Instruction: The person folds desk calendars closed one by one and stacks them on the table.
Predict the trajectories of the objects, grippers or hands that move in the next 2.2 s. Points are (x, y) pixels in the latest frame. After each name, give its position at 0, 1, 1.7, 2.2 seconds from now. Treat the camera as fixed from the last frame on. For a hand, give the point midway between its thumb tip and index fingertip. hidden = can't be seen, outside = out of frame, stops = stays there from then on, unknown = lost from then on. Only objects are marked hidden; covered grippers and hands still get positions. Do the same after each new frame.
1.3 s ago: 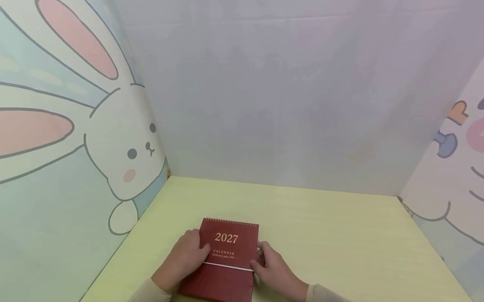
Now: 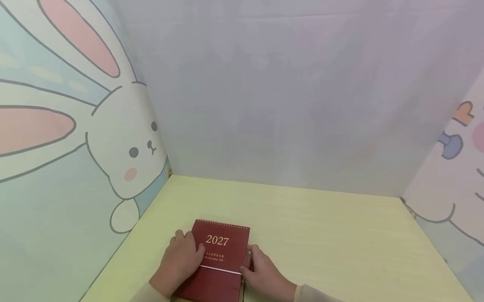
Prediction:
red 2027 desk calendar: (214, 263) (218, 261) (239, 247) hidden
brown folded desk calendar: (219, 270) (223, 270) (239, 263) hidden
left hand: (194, 248) (200, 244) (220, 233) unknown
right hand: (239, 262) (244, 260) (267, 246) unknown

